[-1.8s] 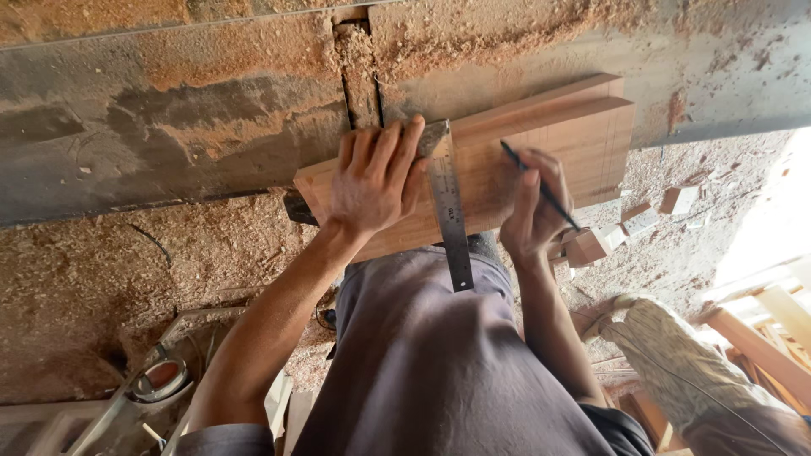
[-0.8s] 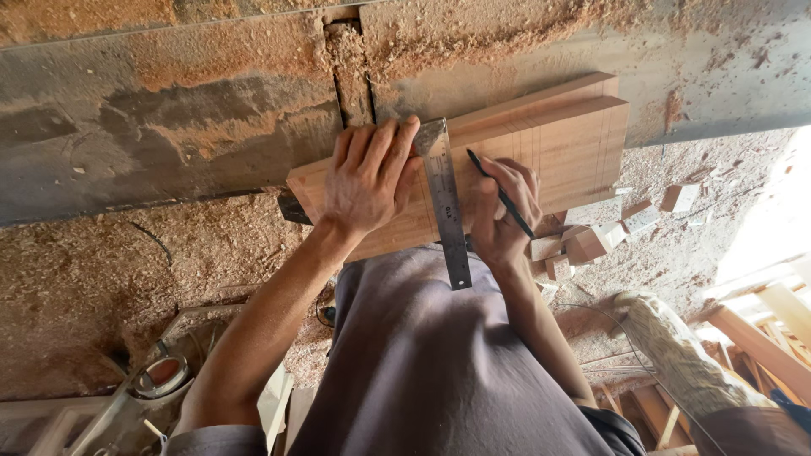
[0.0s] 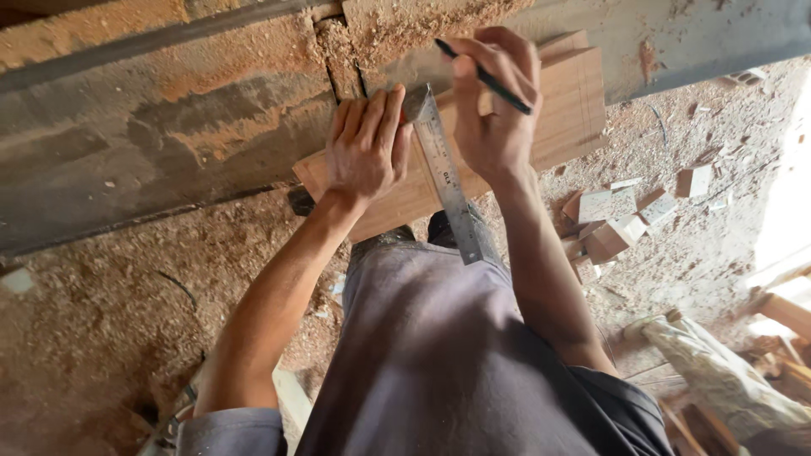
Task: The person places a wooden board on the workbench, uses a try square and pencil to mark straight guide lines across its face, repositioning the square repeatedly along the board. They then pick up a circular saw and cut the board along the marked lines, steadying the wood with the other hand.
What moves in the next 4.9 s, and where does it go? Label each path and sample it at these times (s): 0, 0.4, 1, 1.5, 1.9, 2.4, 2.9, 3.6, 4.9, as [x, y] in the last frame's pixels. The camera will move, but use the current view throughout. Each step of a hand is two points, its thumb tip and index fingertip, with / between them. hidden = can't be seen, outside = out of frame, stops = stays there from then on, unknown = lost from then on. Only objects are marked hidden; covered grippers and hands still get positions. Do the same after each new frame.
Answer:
metal try square with orange handle: [440, 162] [370, 128] [294, 250] [376, 218] [408, 149] [370, 168] [380, 175] [382, 175] [400, 178]
black pencil: [484, 77] [574, 249] [385, 218] [435, 185] [465, 76] [420, 99] [441, 97] [436, 89] hidden
left hand: [407, 124]/[396, 83] [355, 131]/[329, 120] [348, 239]/[321, 214] [445, 204]/[403, 181] [477, 149]/[467, 126] [423, 126]/[392, 108] [442, 114]/[402, 92] [441, 110]/[400, 88] [447, 102]/[418, 79]
right hand: [465, 65]/[459, 51] [573, 237]/[554, 226] [384, 228]/[381, 196] [434, 188]/[412, 154] [460, 78]/[440, 69] [414, 108]/[397, 94] [433, 108]/[406, 92] [426, 102]/[403, 87] [356, 159]/[342, 149]

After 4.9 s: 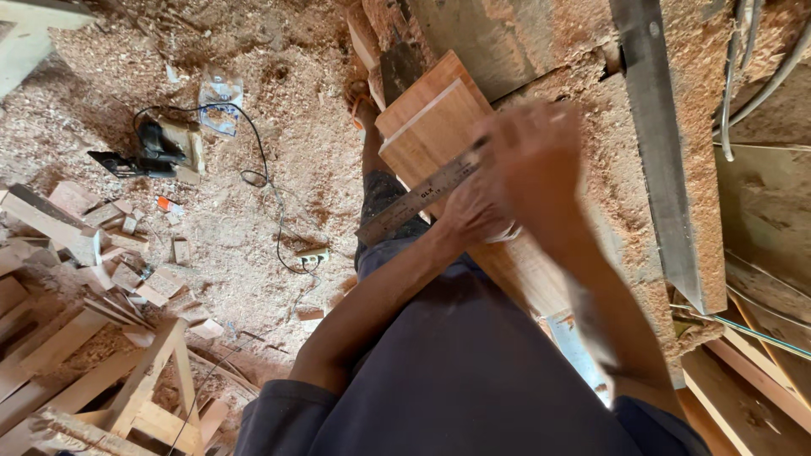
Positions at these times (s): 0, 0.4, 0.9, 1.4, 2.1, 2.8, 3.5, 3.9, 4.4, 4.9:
metal try square with orange handle: [446, 179] [465, 163] [460, 162] [464, 157] [489, 132] [458, 149] [292, 182] [278, 155] [303, 98] [353, 150]
black pencil: hidden hidden [552, 193] [551, 190] [569, 197] [592, 206] [461, 203] [453, 226] [556, 189] [526, 194]
wooden board with pencil lines: [479, 209] [479, 209] [479, 209] [479, 209] [479, 209] [479, 209] [496, 213] [475, 244] [553, 207] [522, 211]
left hand: [535, 208]/[548, 174] [547, 201]/[560, 159] [544, 213]/[550, 162] [545, 214]/[546, 159] [549, 206]/[559, 150] [548, 185]/[573, 139] [304, 115]/[308, 109] [288, 98]/[291, 95] [315, 90]/[326, 95] [366, 144]/[368, 142]
right hand: [482, 146]/[488, 128] [540, 157]/[522, 167] [531, 185]/[544, 156] [531, 182]/[545, 151] [417, 180]/[428, 171] [575, 202]/[570, 203] [464, 226]/[488, 178] [446, 251]/[483, 197] [540, 186]/[602, 169] [493, 197]/[567, 164]

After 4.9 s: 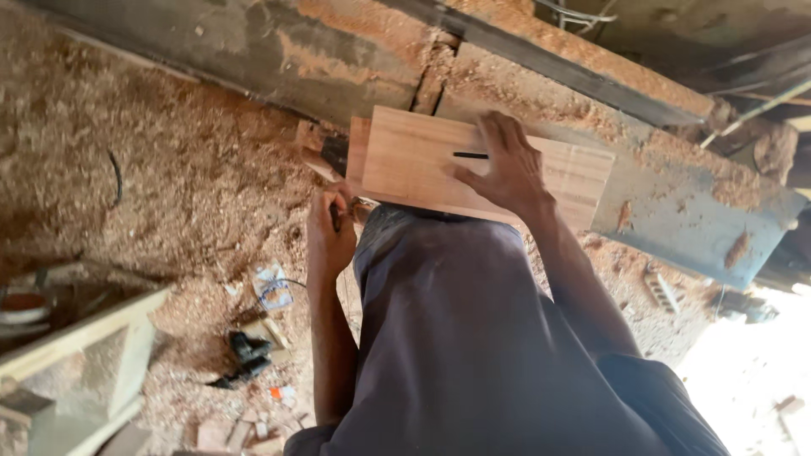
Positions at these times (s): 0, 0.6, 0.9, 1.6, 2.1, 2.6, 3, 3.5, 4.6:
metal try square with orange handle: [336, 218] [352, 193] [323, 156] [366, 162] [434, 153] [427, 151] [422, 151] [420, 150] [415, 160]
black pencil: [473, 155] [472, 175] [484, 187] [522, 195] [463, 165] [460, 165] [458, 165] [457, 167] [407, 115]
left hand: [342, 209]/[340, 205] [361, 177]/[367, 164] [374, 185]/[410, 168] [320, 215]/[315, 209] [442, 207]/[443, 204] [440, 196]/[443, 194] [437, 195]/[443, 194] [434, 195]/[444, 195] [429, 195]/[432, 199]
right hand: [453, 175]/[481, 114] [462, 213]/[477, 134] [456, 167]/[452, 164] [496, 180]/[490, 181] [460, 171]/[467, 161] [457, 171]/[465, 160] [458, 169]/[464, 160] [456, 171]/[463, 161] [392, 137]/[405, 135]

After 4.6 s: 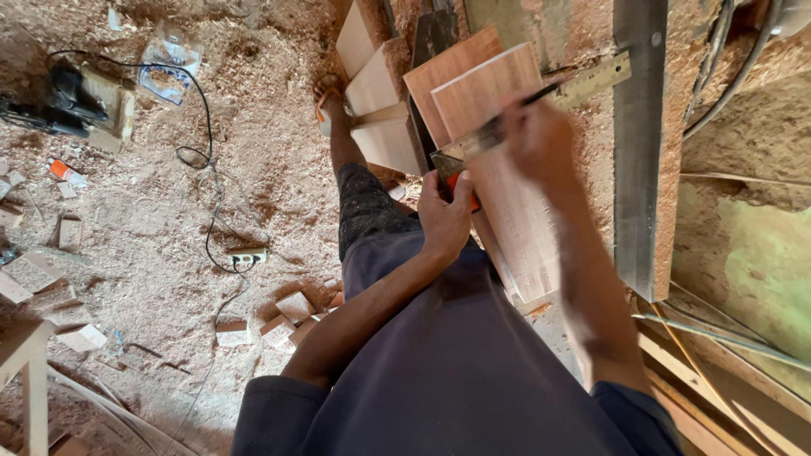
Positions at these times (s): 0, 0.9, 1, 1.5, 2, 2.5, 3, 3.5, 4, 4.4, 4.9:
metal try square with orange handle: [488, 134] [530, 187] [539, 210] [461, 107] [469, 159] [483, 173] [482, 175] [484, 174] [486, 173] [490, 171] [497, 167]
black pencil: [535, 96] [580, 204] [571, 219] [449, 198] [437, 210] [439, 208] [441, 212] [441, 210] [442, 209] [476, 267] [454, 229]
left hand: [467, 172]/[460, 177] [498, 254]/[489, 237] [493, 268]/[490, 253] [408, 161]/[419, 150] [399, 172]/[437, 175] [418, 172]/[458, 172] [417, 171]/[450, 172] [417, 170]/[451, 175] [417, 171]/[450, 175] [419, 170]/[457, 178] [422, 168]/[452, 169]
right hand: [505, 97]/[508, 107] [571, 192]/[555, 198] [563, 205]/[543, 210] [443, 186]/[421, 186] [436, 193]/[424, 181] [444, 189]/[442, 175] [447, 190]/[434, 179] [446, 189]/[431, 176] [446, 189]/[427, 177] [484, 248]/[474, 227] [451, 216]/[438, 218]

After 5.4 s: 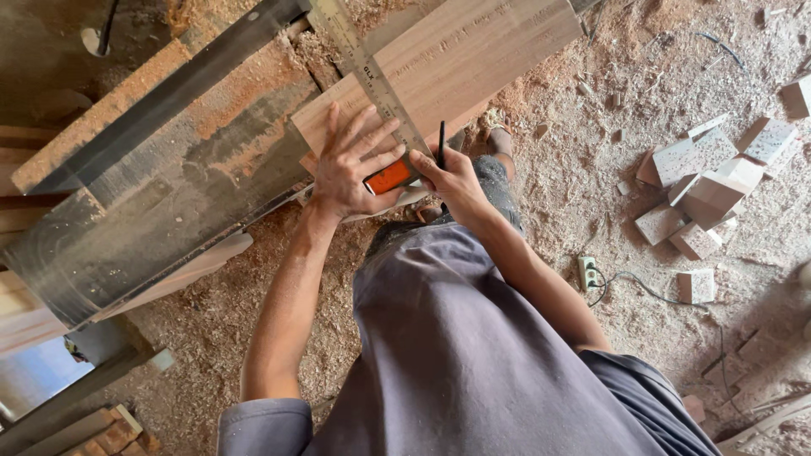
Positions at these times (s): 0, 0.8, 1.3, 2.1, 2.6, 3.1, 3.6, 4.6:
metal try square with orange handle: [394, 111] [412, 97] [416, 97] [403, 90] [413, 95] [463, 67] [463, 65] [461, 58]
black pencil: [441, 146] [461, 137] [465, 135] [424, 41] [479, 142] [505, 112] [509, 111] [539, 104]
left hand: [405, 186]/[399, 150] [422, 182]/[413, 142] [427, 181]/[418, 139] [421, 176]/[422, 131] [424, 171]/[423, 134] [465, 148]/[468, 107] [468, 148]/[470, 108] [471, 148]/[469, 100]
right hand: [416, 157]/[412, 163] [437, 141]/[430, 152] [440, 138]/[431, 147] [402, 33]/[403, 26] [466, 148]/[455, 157] [484, 116]/[471, 118] [485, 113]/[472, 118] [528, 99]/[521, 110]

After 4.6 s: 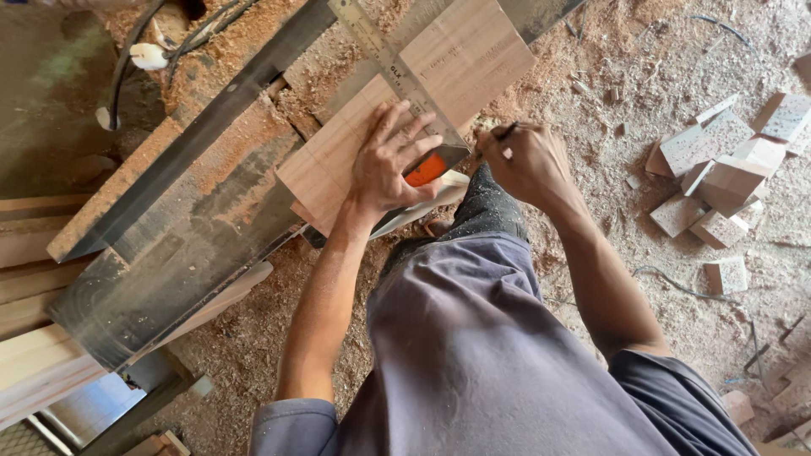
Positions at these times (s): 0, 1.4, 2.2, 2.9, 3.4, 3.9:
metal try square with orange handle: [422, 101] [444, 89] [429, 79] [421, 76] [446, 85] [487, 59]
black pencil: [503, 134] [494, 128] [465, 64] [452, 46] [531, 145] [534, 104]
left hand: [443, 183]/[436, 138] [463, 170]/[455, 129] [456, 165]/[457, 121] [457, 168]/[455, 124] [461, 160]/[459, 122] [501, 136]/[496, 94]
right hand: [490, 132]/[488, 140] [468, 129]/[456, 136] [446, 58]/[447, 60] [436, 40]/[434, 33] [516, 142]/[504, 153] [510, 98]/[498, 104]

